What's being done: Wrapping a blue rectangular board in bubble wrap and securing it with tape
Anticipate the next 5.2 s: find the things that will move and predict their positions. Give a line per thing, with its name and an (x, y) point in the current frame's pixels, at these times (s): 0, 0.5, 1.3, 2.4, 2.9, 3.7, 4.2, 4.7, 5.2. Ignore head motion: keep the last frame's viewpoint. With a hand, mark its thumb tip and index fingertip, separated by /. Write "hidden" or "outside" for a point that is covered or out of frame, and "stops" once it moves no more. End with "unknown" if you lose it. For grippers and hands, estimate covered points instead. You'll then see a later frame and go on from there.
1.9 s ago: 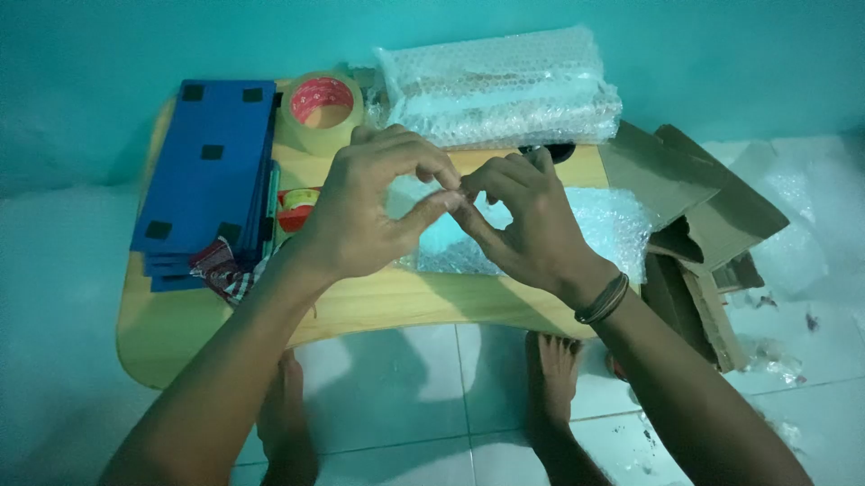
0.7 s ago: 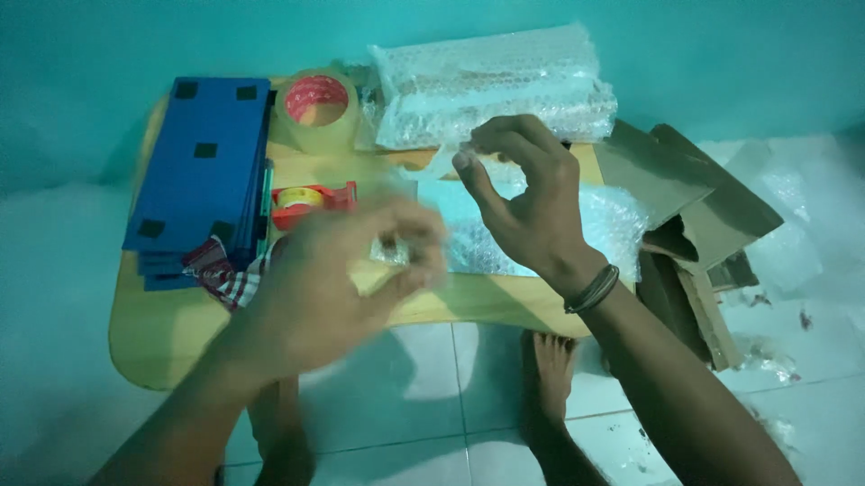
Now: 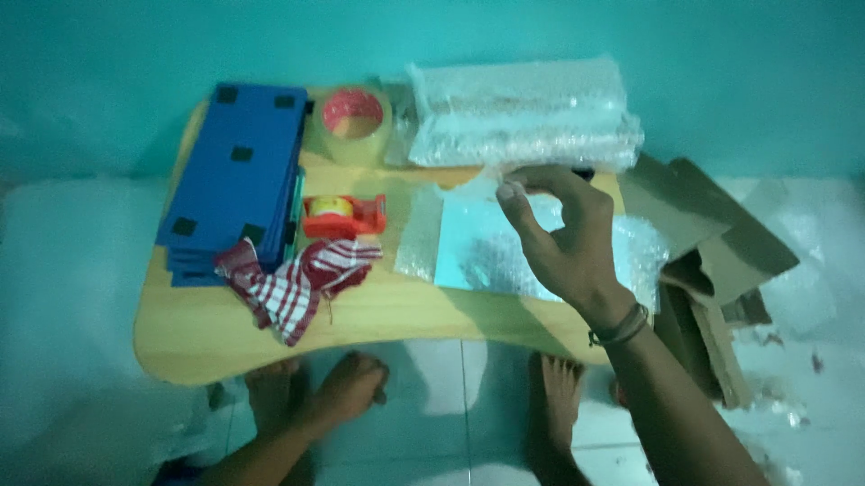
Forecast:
clear bubble wrap sheet: (527, 229) (507, 232) (514, 225) (512, 225) (513, 226) (515, 229) stops
left hand: (386, 386)/(380, 394) (418, 333)/(445, 331) (419, 164)/(424, 147) (429, 171)/(424, 159) (432, 173)/(438, 150) (424, 169)/(430, 171) (410, 174)/(437, 171) (438, 175)/(436, 157) (418, 180)/(429, 172)
right hand: (504, 196)/(509, 185) (426, 209)/(443, 142) (448, 168)/(458, 141) (447, 163)/(459, 139) (448, 161)/(459, 142) (448, 161)/(462, 140) (446, 163)/(458, 147) (443, 154)/(461, 136) (448, 156)/(462, 135)

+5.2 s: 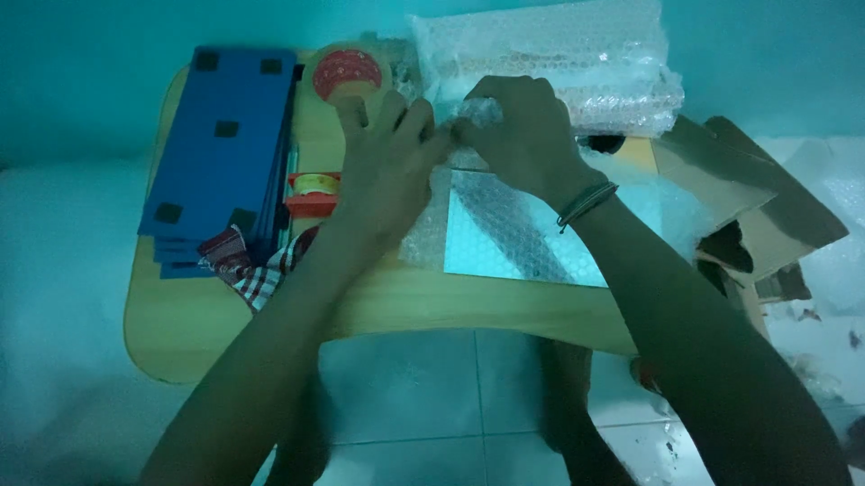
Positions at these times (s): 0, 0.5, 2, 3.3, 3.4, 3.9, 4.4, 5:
left hand: (425, 157)/(437, 147) (438, 143)/(439, 160) (427, 157)/(446, 146) (429, 443)/(410, 437) (443, 455)/(428, 445) (395, 387)/(392, 395) (390, 424)/(402, 429) (424, 185)/(421, 160)
right hand: (458, 130)/(474, 106) (465, 134)/(475, 114) (459, 124)/(476, 109) (487, 142)/(488, 90) (501, 139)/(500, 108) (506, 132)/(520, 108) (405, 203)/(413, 175) (436, 183)/(449, 179)

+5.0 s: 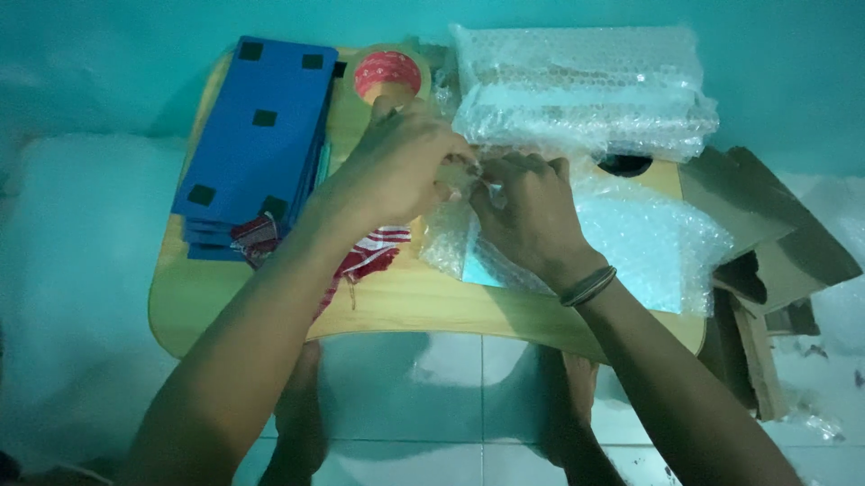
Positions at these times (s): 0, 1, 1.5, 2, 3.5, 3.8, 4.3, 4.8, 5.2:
clear bubble wrap sheet: (578, 227) (570, 215) (597, 241) (603, 197) (595, 200) (595, 203) (598, 195) (595, 192) (596, 220)
left hand: (459, 190)/(458, 166) (472, 146)/(467, 134) (525, 183)/(612, 147) (566, 88)/(565, 75) (500, 139)/(515, 112) (505, 116)/(519, 100) (502, 69)/(514, 63) (475, 145)/(515, 38) (503, 198)/(522, 121)
right hand: (470, 189)/(482, 186) (536, 202)/(532, 180) (653, 230)/(661, 199) (724, 228)/(746, 196) (797, 167)/(777, 176) (794, 166)/(777, 174) (798, 166)/(775, 169) (793, 169)/(781, 161) (790, 175)/(777, 174)

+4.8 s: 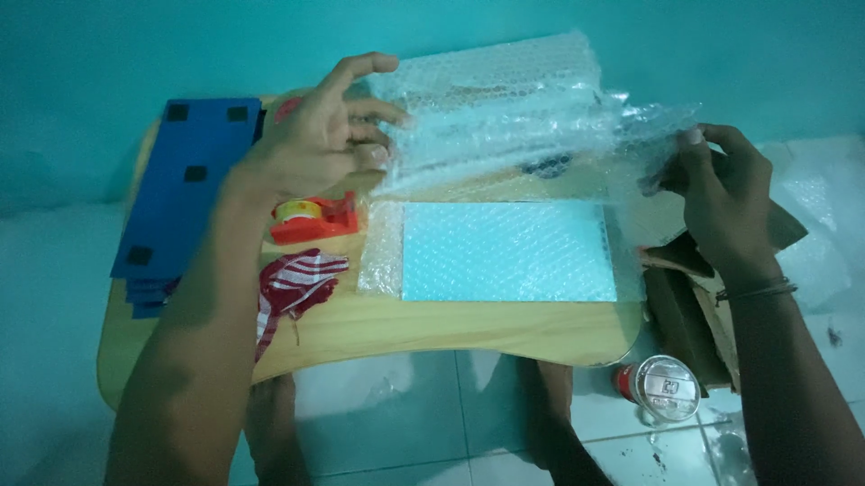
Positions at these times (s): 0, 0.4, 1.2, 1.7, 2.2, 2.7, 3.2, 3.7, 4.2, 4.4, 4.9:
clear bubble wrap sheet: (507, 192) (515, 218) (504, 228) (491, 245) (504, 234) (514, 231) (514, 235) (513, 241) (513, 244) (513, 246) (519, 242)
left hand: (382, 166)/(392, 62) (404, 214)/(425, 136) (383, 214)/(385, 204) (377, 164)/(385, 173) (374, 161)/(385, 159) (366, 152)/(376, 150) (363, 162)/(368, 126) (389, 186)/(402, 166) (365, 177)/(399, 189) (379, 187)/(402, 179) (388, 164)/(358, 217)
right hand: (686, 140)/(679, 134) (689, 146)/(679, 147) (449, 259)/(481, 158) (408, 147)/(399, 147) (411, 194)/(395, 189) (408, 201)/(392, 195) (424, 187)/(415, 175) (419, 191)/(418, 159) (424, 225)/(406, 190) (426, 225)/(411, 193) (400, 218)/(392, 197)

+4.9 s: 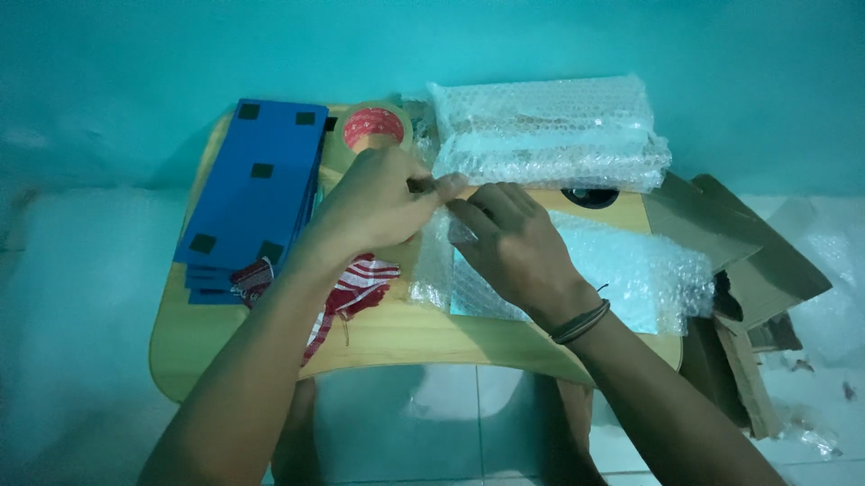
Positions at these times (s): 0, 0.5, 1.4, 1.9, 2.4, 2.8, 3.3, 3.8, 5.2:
clear bubble wrap sheet: (568, 263) (567, 263) (572, 263) (567, 259) (562, 259) (564, 257) (559, 262) (558, 260) (547, 265)
left hand: (453, 178)/(417, 223) (416, 214)/(419, 233) (446, 214)/(443, 234) (422, 257)/(447, 231) (440, 198)/(447, 223) (453, 200)/(476, 192) (454, 202)/(460, 210) (461, 197)/(464, 224) (412, 393)/(410, 398)
right hand: (453, 228)/(450, 208) (459, 240)/(460, 224) (465, 229)/(466, 238) (479, 253)/(467, 224) (472, 230)/(471, 217) (493, 200)/(488, 197) (484, 213)/(477, 198) (494, 207)/(477, 226) (502, 242)/(506, 229)

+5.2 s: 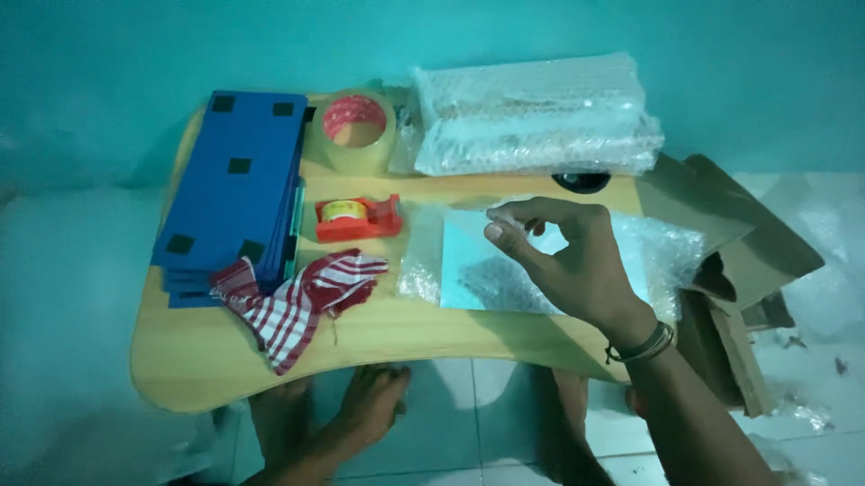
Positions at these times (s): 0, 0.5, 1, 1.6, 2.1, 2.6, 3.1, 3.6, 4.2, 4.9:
clear bubble wrap sheet: (541, 257) (544, 257) (567, 250) (557, 200) (553, 220) (557, 214) (543, 247) (542, 222) (542, 222) (551, 227)
left hand: (406, 387)/(404, 392) (444, 432)/(448, 421) (459, 202)/(489, 182) (479, 113)/(456, 80) (672, 182)/(745, 175) (676, 175)/(691, 171) (686, 206)/(723, 176) (648, 210)/(653, 212) (648, 222)/(676, 212) (685, 225)/(688, 216)
right hand: (493, 235)/(497, 220) (589, 312)/(602, 238) (696, 285)/(716, 226) (720, 176)/(708, 169) (686, 222)/(707, 170) (709, 240)/(743, 175) (705, 219)/(724, 174) (708, 240)/(728, 154) (724, 231)/(732, 175) (751, 261)/(755, 194)

